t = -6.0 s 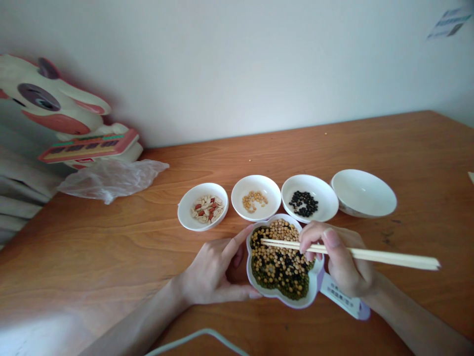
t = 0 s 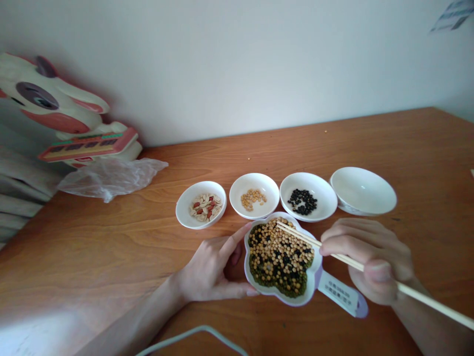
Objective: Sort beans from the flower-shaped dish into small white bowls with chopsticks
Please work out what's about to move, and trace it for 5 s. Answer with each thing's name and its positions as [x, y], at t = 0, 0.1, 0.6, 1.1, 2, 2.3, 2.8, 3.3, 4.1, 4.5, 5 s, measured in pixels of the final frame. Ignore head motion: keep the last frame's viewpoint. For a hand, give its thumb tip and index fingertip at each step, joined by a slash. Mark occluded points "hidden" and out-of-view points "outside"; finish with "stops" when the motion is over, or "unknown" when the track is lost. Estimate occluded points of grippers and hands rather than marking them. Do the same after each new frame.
pair of wooden chopsticks: [365, 268] [367, 274] [356, 280] [354, 275] [372, 274] [371, 273] [366, 274] [355, 285] [356, 287] [357, 279] [363, 258]
right hand: [374, 271]/[325, 261] [393, 289]/[326, 264] [375, 312]/[311, 261] [345, 277]/[309, 253] [413, 312]/[345, 269] [399, 302]/[343, 268] [361, 286]/[328, 262] [344, 301]/[321, 271] [356, 325]/[325, 283] [361, 297]/[338, 276] [343, 235]/[322, 248]

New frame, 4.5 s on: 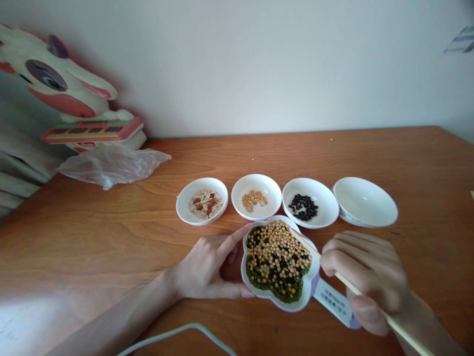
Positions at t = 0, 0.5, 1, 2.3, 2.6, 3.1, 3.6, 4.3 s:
pair of wooden chopsticks: [357, 290] [364, 269] [363, 259] [353, 263] [359, 267] [364, 267] [358, 267] [351, 268]
right hand: [362, 308]/[336, 285] [346, 244]/[322, 255] [373, 242]/[321, 256] [339, 242]/[309, 254] [351, 244]/[312, 258] [362, 247]/[316, 258] [361, 248]/[316, 258] [338, 250]/[312, 261]

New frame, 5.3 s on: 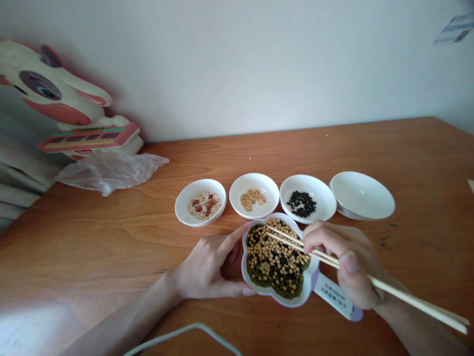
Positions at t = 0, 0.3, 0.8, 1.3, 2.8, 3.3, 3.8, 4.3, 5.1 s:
pair of wooden chopsticks: [354, 270] [350, 272] [353, 276] [349, 279] [372, 276] [355, 264] [356, 264] [358, 264] [373, 269]
right hand: [344, 260]/[312, 260] [333, 261]/[309, 261] [339, 264]/[311, 263] [333, 279]/[306, 266] [369, 264]/[315, 249] [346, 249]/[310, 244] [340, 246]/[312, 245] [363, 254]/[312, 246] [387, 263]/[320, 253]

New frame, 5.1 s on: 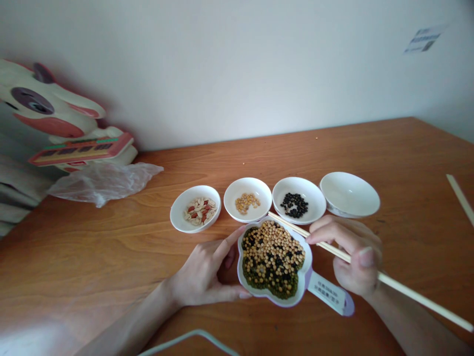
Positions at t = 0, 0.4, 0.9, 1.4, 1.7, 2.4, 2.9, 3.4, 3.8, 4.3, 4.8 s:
pair of wooden chopsticks: [355, 263] [343, 263] [338, 262] [338, 256] [343, 251] [333, 255] [333, 262] [334, 264] [331, 275] [313, 290] [315, 289]
right hand: [365, 256]/[310, 252] [351, 261]/[308, 257] [348, 262]/[310, 256] [307, 232]/[302, 251] [337, 229]/[307, 250] [316, 235]/[297, 250] [292, 236]/[290, 250] [303, 242]/[291, 251] [292, 248]/[286, 253] [276, 277]/[280, 260] [280, 267]/[282, 262]

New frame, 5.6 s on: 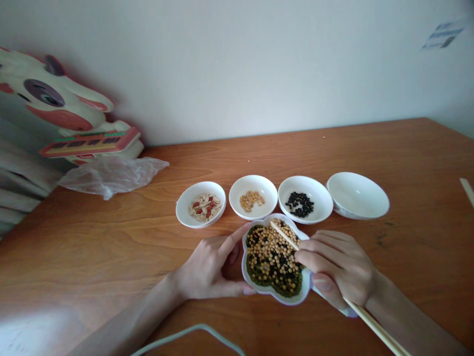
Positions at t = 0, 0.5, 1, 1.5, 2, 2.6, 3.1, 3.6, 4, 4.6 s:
pair of wooden chopsticks: [338, 289] [327, 281] [356, 274] [354, 275] [345, 265] [340, 279] [351, 263] [345, 253] [343, 255] [343, 264]
right hand: [315, 279]/[296, 268] [313, 282]/[291, 259] [351, 271]/[312, 256] [340, 266]/[306, 255] [313, 240]/[297, 248] [308, 254]/[294, 256] [339, 248]/[302, 251] [350, 241]/[301, 247] [319, 229]/[299, 245] [313, 235]/[295, 248]

